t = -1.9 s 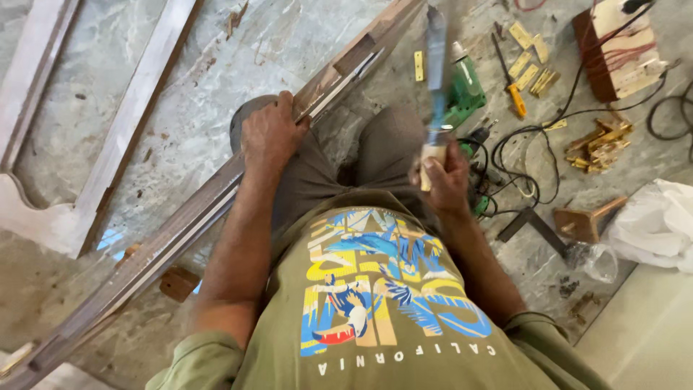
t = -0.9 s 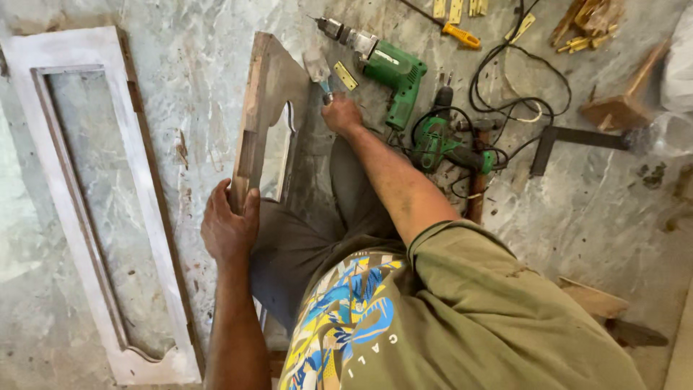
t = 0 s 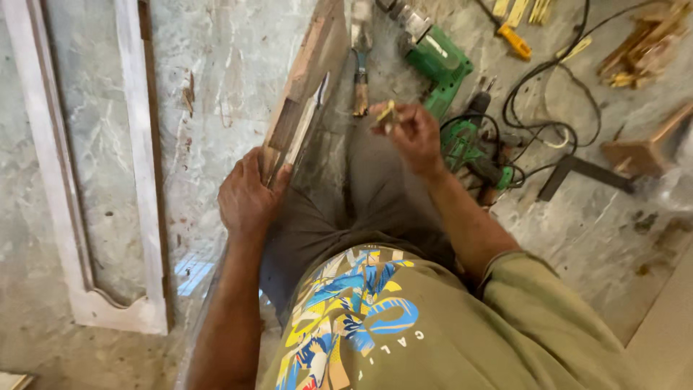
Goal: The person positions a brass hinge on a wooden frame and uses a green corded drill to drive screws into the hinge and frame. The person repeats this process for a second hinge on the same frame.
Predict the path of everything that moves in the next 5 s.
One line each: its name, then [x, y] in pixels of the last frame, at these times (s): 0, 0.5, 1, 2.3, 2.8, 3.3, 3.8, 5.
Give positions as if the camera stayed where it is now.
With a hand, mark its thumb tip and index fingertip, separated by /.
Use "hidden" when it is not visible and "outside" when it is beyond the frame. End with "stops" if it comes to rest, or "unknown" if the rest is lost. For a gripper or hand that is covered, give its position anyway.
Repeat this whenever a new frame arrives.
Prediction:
long wooden frame with cut-out: [258, 200] [247, 239] [244, 239] [245, 234] [236, 244] [252, 223] [272, 221] [270, 227]
brass hinge: [387, 115] [347, 132] [313, 101] [293, 111] [287, 110] [298, 100] [321, 101] [319, 110]
green corded drill with silver nose: [435, 54] [435, 54] [435, 54] [428, 49] [425, 55] [544, 158] [484, 177] [332, 174]
left hand: [288, 165]/[258, 149] [301, 147]/[272, 130] [288, 142]/[272, 124] [300, 134]/[288, 123] [301, 131]/[287, 121] [310, 119]/[298, 114] [326, 122]/[320, 119] [332, 119]/[315, 106]
right hand: [389, 122]/[396, 120] [351, 142]/[355, 122] [308, 87]/[323, 90] [434, 60]/[432, 62] [449, 57]/[435, 52] [582, 211]/[586, 162] [546, 220]/[557, 178] [454, 156]/[502, 131]

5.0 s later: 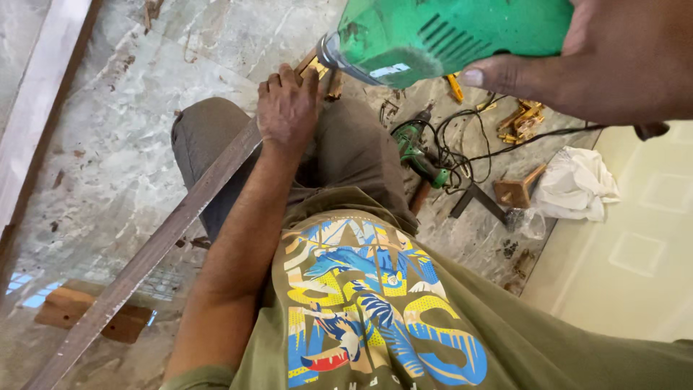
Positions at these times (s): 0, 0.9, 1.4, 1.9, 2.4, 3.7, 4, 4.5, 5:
long wooden frame with cut-out: [217, 179] [201, 184] stops
brass hinge: [315, 68] [312, 66] [314, 65] [314, 63] [321, 49] stops
green corded drill with silver nose: [422, 38] [416, 38] [410, 32] [408, 25] [445, 8] [434, 20] [428, 20] [429, 20] [442, 7]
left hand: [319, 85]/[307, 68] [314, 82]/[301, 68] [315, 83]/[302, 68] [320, 75]/[305, 55] [320, 71]/[307, 58] [317, 81]/[304, 65] [316, 83]/[303, 67] [316, 81]/[302, 66] [320, 75]/[306, 56]
right hand: [488, 75]/[515, 71] [462, 65]/[477, 56] [467, 59]/[501, 71] [455, 46]/[489, 55] [524, 34]/[530, 28] [503, 33]/[509, 31] [501, 37]/[496, 28] [494, 36]/[494, 28] [502, 30]/[519, 34]

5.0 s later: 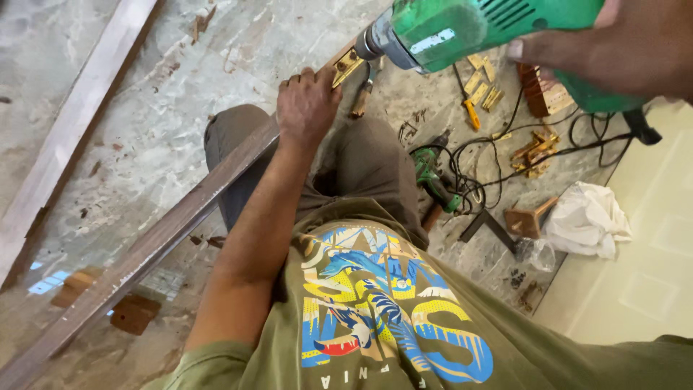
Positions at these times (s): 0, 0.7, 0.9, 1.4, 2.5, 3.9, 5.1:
long wooden frame with cut-out: [222, 179] [218, 181] [219, 182] [218, 183] [215, 187] [212, 182] [259, 152]
brass hinge: [345, 67] [339, 76] [338, 78] [337, 81] [336, 85] [333, 83] [306, 118]
green corded drill with silver nose: [460, 29] [470, 53] [462, 57] [436, 54] [434, 58] [425, 49] [431, 94]
left hand: [342, 88]/[330, 70] [343, 88]/[332, 67] [342, 89]/[331, 68] [342, 87]/[329, 70] [340, 91]/[327, 73] [341, 87]/[325, 72] [296, 136]/[294, 116]
right hand: [515, 52]/[533, 57] [542, 85]/[551, 63] [529, 89]/[535, 53] [505, 80]/[515, 61] [506, 85]/[517, 83] [491, 72]/[511, 72] [433, 105]/[420, 103]

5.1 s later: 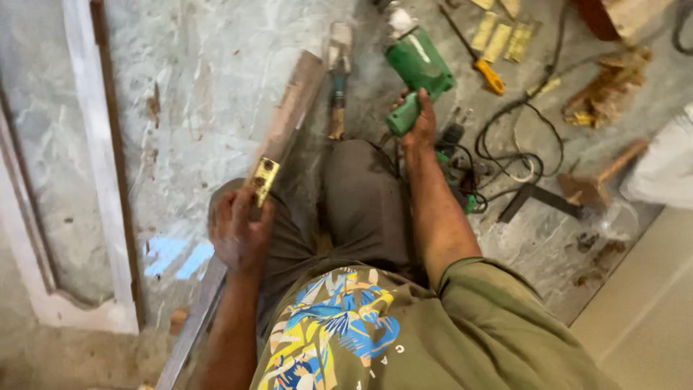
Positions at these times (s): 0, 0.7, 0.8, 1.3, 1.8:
long wooden frame with cut-out: [244, 211] [220, 264] [219, 266] [219, 266] [236, 249]
brass hinge: [264, 179] [256, 166] [211, 177] [311, 216] [279, 174]
left hand: [262, 199]/[248, 188] [248, 195]/[234, 193] [215, 202]/[202, 200] [304, 233]/[288, 230] [279, 199]/[269, 195]
right hand: [425, 76]/[409, 75] [418, 96]/[447, 86] [420, 105]/[455, 91] [390, 170]/[404, 136] [388, 178]/[403, 145]

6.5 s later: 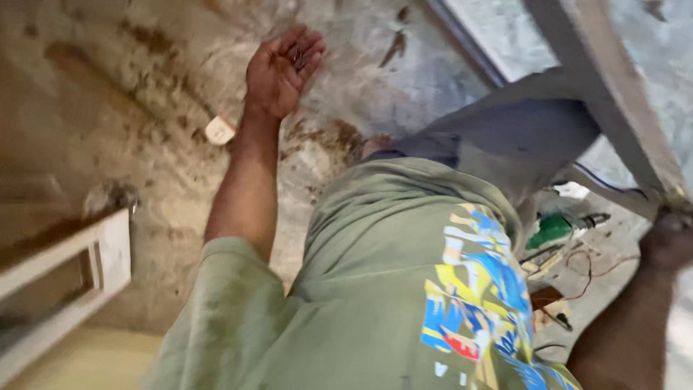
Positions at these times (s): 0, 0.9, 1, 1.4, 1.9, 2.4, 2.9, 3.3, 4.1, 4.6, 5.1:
long wooden frame with cut-out: [612, 103] [649, 172] [625, 161] [575, 98] [573, 109] [598, 139] [621, 163] [628, 90] outside stops
brass hinge: [676, 203] [637, 185] [631, 172] [609, 128] [604, 140] [617, 164] [631, 177] [632, 182] [637, 179] stops
green and black power screwdriver: hidden [505, 293] [505, 293] [505, 293] [454, 254] [455, 359] outside outside [590, 342] [586, 333] [580, 330]
handful of dark screws: [295, 53] hidden hidden hidden hidden hidden hidden hidden [626, 155] [598, 155] [610, 155]
left hand: [282, 38]/[304, 26] [659, 162]/[645, 150] [639, 157]/[627, 144] [612, 111]/[620, 100] [603, 122]/[607, 111] [612, 146]/[613, 135] [623, 162]/[623, 152] [626, 169]/[622, 157] [660, 143]/[672, 142] [621, 143]/[626, 149] [616, 149]/[634, 148]
right hand: [660, 194]/[670, 192] [621, 182]/[648, 180] [616, 173]/[644, 165] [518, 220]/[533, 221] [414, 243]/[431, 253] [415, 354]/[426, 346] [430, 383]/outside [491, 372]/[487, 338] [517, 314]/[520, 288] [508, 305]/[524, 288] [504, 303]/[516, 285]

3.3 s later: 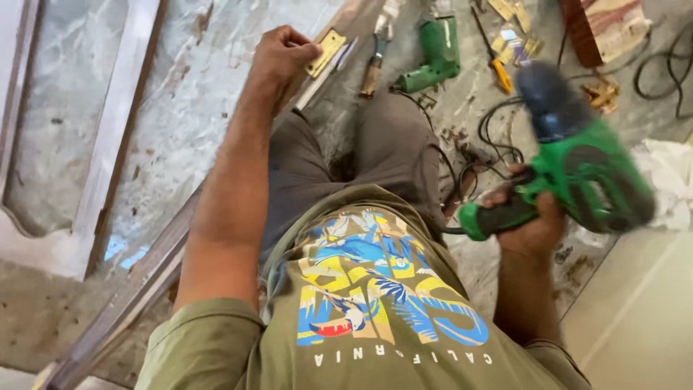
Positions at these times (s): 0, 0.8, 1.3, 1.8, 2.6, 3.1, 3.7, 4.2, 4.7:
long wooden frame with cut-out: [200, 211] [178, 214] [178, 214] [178, 214] [178, 214] [178, 214] [197, 186] [193, 186] [188, 186]
green and black power screwdriver: [585, 163] [449, 176] [437, 179] [439, 178] [429, 191] [452, 184] [459, 53] [417, 18] outside
handful of dark screws: hidden [284, 102] [290, 116] [279, 129] hidden hidden hidden hidden hidden
single dark screw: hidden hidden hidden hidden [298, 130] [323, 93] [328, 52] [319, 53] hidden
left hand: [319, 47]/[311, 46] [268, 82]/[270, 60] [276, 105]/[286, 87] [275, 123]/[270, 113] [287, 120]/[291, 111] [280, 84]/[297, 91] [317, 64]/[312, 55] [321, 64]/[318, 52] [323, 67]/[320, 53]
right hand: [552, 200]/[522, 175] [437, 207]/[423, 182] [429, 210]/[420, 182] [430, 210]/[419, 185] [429, 209]/[423, 190] [439, 206]/[430, 190] [461, 113]/[461, 77] [439, 81]/[433, 63] [411, 57]/[373, 10]

